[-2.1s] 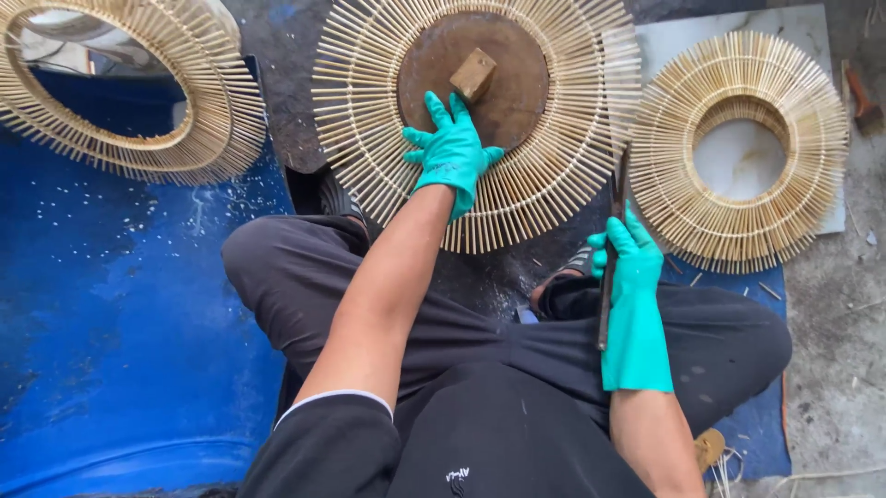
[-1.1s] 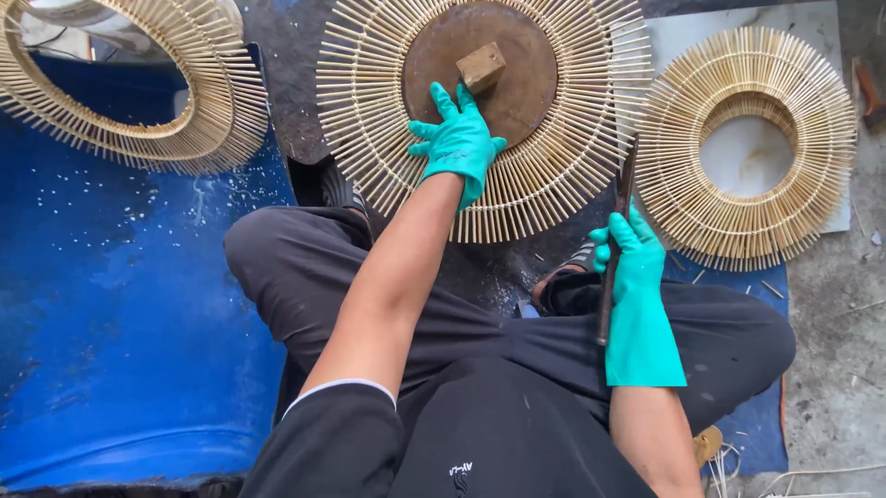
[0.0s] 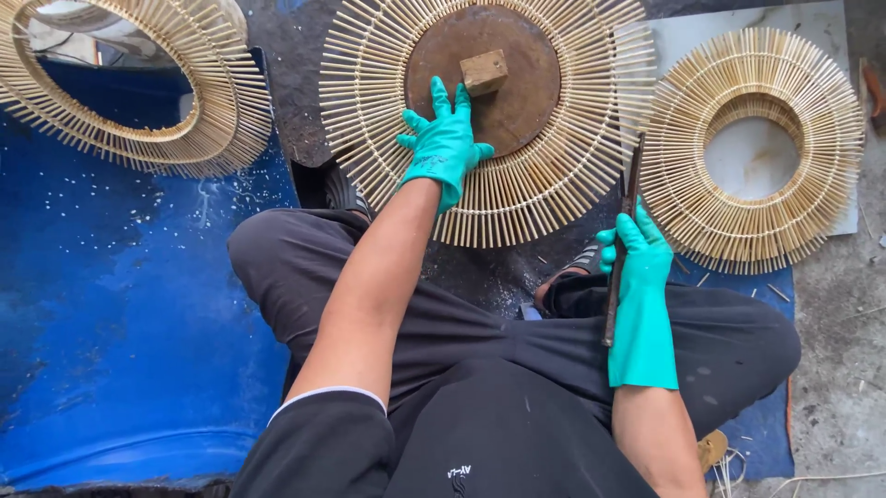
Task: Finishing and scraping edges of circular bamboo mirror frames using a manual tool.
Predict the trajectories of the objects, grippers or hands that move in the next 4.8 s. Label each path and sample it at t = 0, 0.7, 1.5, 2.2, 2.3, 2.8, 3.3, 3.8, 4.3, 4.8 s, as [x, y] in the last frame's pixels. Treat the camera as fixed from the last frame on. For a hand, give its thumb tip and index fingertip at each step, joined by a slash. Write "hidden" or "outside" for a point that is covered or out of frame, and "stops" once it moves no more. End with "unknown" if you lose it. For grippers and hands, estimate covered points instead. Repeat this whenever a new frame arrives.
left hand: [493, 151]/[459, 81] [505, 142]/[455, 82] [502, 146]/[457, 80] [515, 146]/[461, 90] [514, 145]/[460, 88] [505, 153]/[460, 86] stops

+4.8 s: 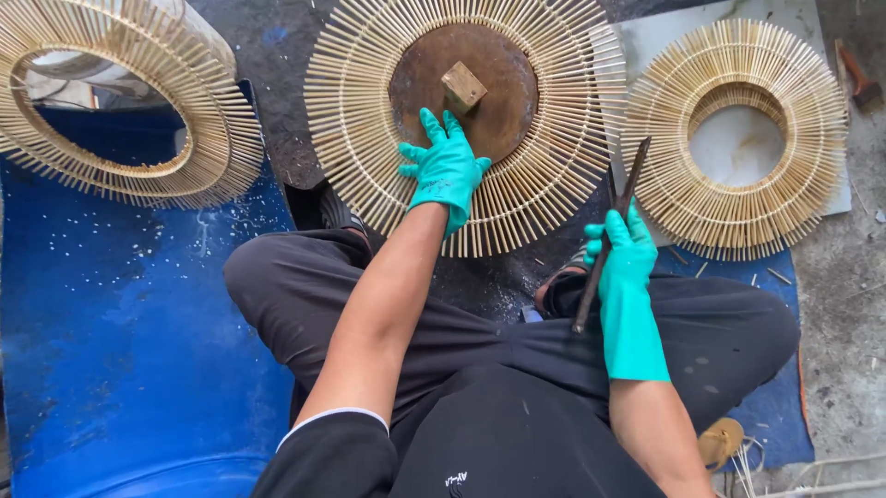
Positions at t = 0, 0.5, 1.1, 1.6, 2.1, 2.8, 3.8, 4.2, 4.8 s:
left hand: [489, 164]/[445, 113] [482, 169]/[443, 113] [470, 152]/[444, 110] [488, 174]/[443, 112] [478, 181]/[443, 109] [483, 182]/[440, 110] [483, 180]/[439, 107] [482, 184]/[443, 107] [486, 177]/[437, 108]

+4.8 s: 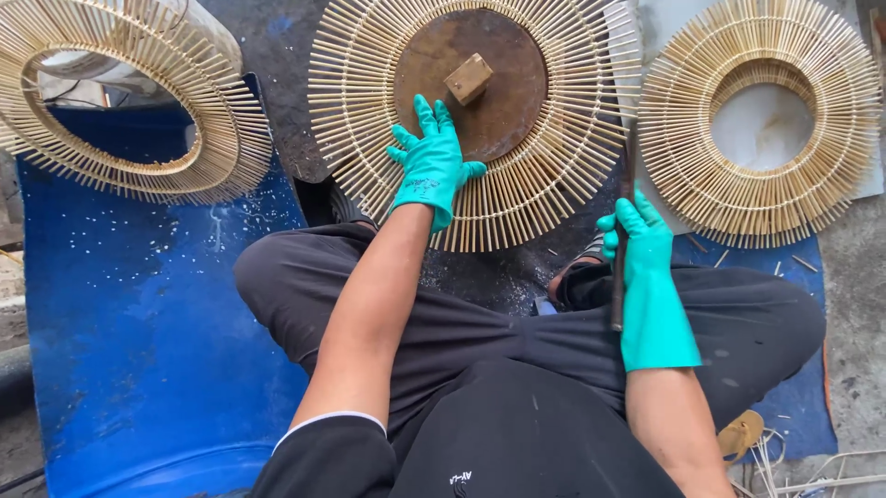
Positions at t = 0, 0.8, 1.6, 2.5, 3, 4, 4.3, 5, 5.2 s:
long dark metal shears: [623, 224] [627, 222] [626, 232] [626, 227] [630, 248] [619, 244] [630, 238] [637, 229] [629, 228]
right hand: [629, 203]/[631, 188] [624, 207]/[629, 191] [623, 207]/[625, 193] [622, 206]/[625, 191] [628, 229]/[632, 211] [615, 220]/[619, 205] [624, 216]/[630, 199] stops

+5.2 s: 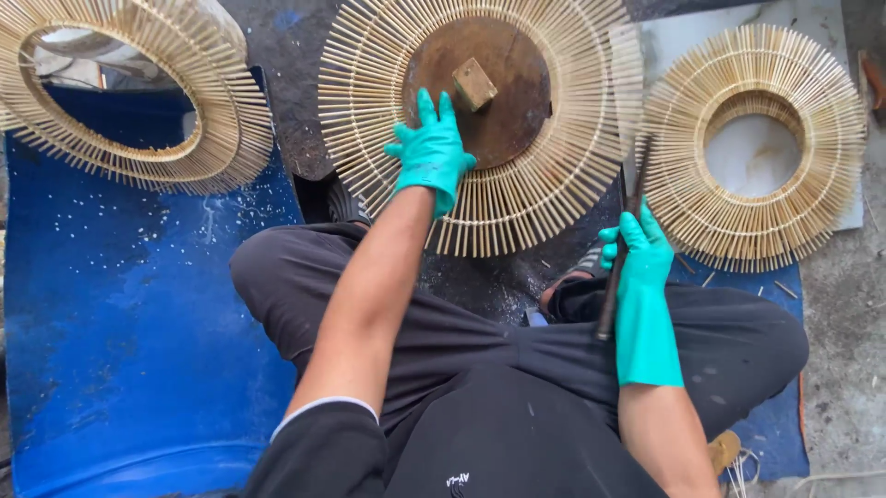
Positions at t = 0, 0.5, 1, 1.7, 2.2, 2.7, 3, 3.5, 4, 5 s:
long dark metal shears: [626, 235] [629, 230] [622, 238] [625, 238] [620, 232] [631, 256] [620, 255] [621, 250] [627, 236] [616, 254]
left hand: [478, 163]/[446, 93] [488, 159]/[444, 97] [482, 162]/[448, 98] [491, 158]/[449, 103] [497, 167]/[453, 114] [493, 168]/[447, 110] [491, 169]/[446, 111] [485, 171]/[447, 108] [493, 169]/[456, 108] [490, 167]/[433, 119]
right hand: [623, 217]/[630, 201] [624, 215]/[635, 196] [628, 218]/[635, 202] [625, 213]/[636, 194] [620, 212]/[624, 196] [625, 239]/[632, 220] [622, 236]/[630, 216] [617, 227]/[623, 209] [625, 221]/[635, 202] [614, 236]/[622, 214]

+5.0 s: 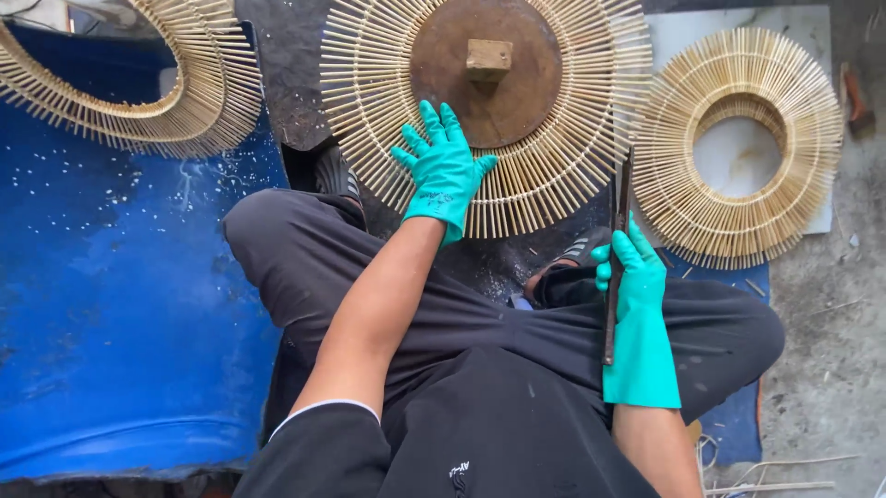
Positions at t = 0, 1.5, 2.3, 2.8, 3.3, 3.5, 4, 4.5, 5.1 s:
bamboo sunburst ring frame: [486, 72] [505, 78] [508, 73] [508, 73] [512, 70] [509, 61] [492, 83] [491, 82] [475, 87]
long dark metal shears: [617, 255] [625, 237] [622, 238] [597, 214] [656, 211] [650, 216] [671, 208] [645, 20] [536, 60]
round wooden turntable with block knob: [486, 71] [501, 75] [502, 70] [503, 71] [507, 70] [505, 61] [482, 83] stops
left hand: [496, 158]/[439, 103] [485, 153]/[438, 107] [490, 168]/[443, 111] [496, 170]/[448, 117] [476, 158]/[442, 104] [484, 158]/[438, 99] [426, 148]/[365, 120] [386, 145]/[391, 139] [383, 154]/[390, 146]
right hand: [617, 236]/[625, 214] [630, 214]/[635, 199] [627, 209]/[626, 196] [598, 191]/[596, 194] [659, 189]/[656, 182] [653, 194]/[651, 183] [666, 188]/[663, 172] [572, 36]/[588, 13] [513, 59]/[518, 47]

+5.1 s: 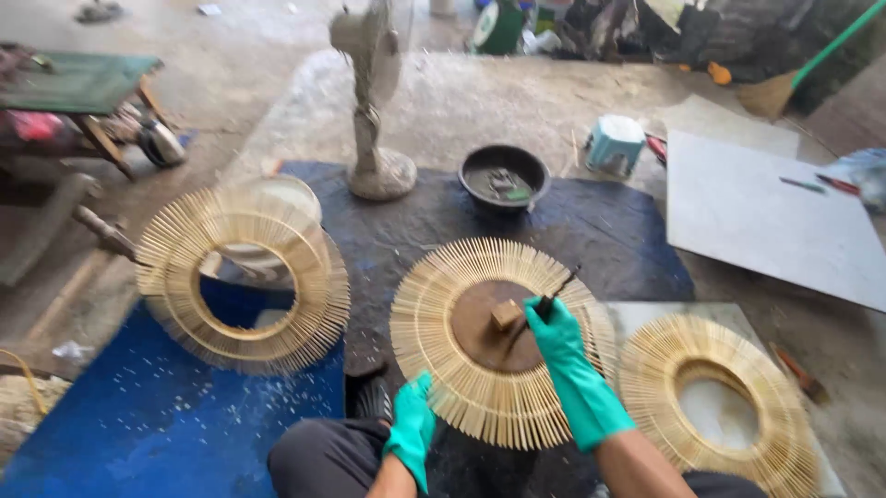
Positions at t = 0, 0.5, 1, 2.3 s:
bamboo sunburst ring frame: [500, 329] [493, 337] [499, 311] [673, 323]
long dark metal shears: [543, 307] [546, 312] [568, 284] [663, 350]
left hand: [427, 374]/[433, 369] [416, 382]/[420, 376] [425, 370]/[431, 363] [602, 363]/[598, 358]
right hand: [528, 306]/[530, 300] [528, 308]/[535, 305] [543, 291]/[551, 290] [663, 363]/[675, 370]

